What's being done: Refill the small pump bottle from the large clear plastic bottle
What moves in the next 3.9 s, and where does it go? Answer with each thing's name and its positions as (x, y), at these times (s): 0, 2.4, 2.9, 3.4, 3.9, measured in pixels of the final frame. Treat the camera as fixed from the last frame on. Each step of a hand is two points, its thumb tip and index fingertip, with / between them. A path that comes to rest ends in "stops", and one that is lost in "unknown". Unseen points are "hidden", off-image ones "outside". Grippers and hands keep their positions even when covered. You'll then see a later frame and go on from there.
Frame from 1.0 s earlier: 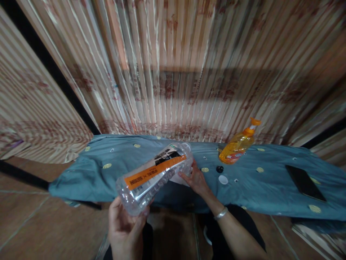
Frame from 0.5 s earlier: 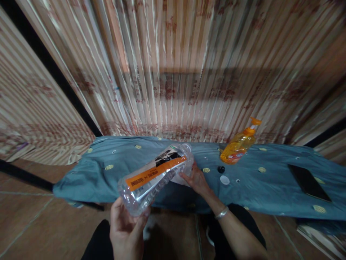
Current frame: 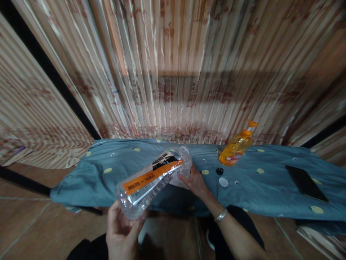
large clear plastic bottle with orange label: (154, 181) hidden hidden (147, 179) (147, 179)

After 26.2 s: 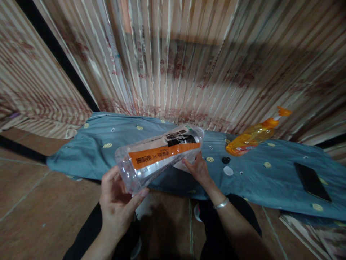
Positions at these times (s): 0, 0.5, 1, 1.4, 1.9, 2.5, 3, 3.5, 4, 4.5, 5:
left hand: (149, 184)/(125, 166) (148, 186)/(124, 166) (148, 185)/(124, 166) (148, 185)/(125, 165) (149, 184)/(125, 166) (150, 186)/(125, 166) (152, 186)/(126, 168) (148, 185)/(126, 167) (141, 185)/(120, 167) (141, 186)/(119, 166) (142, 181)/(119, 164)

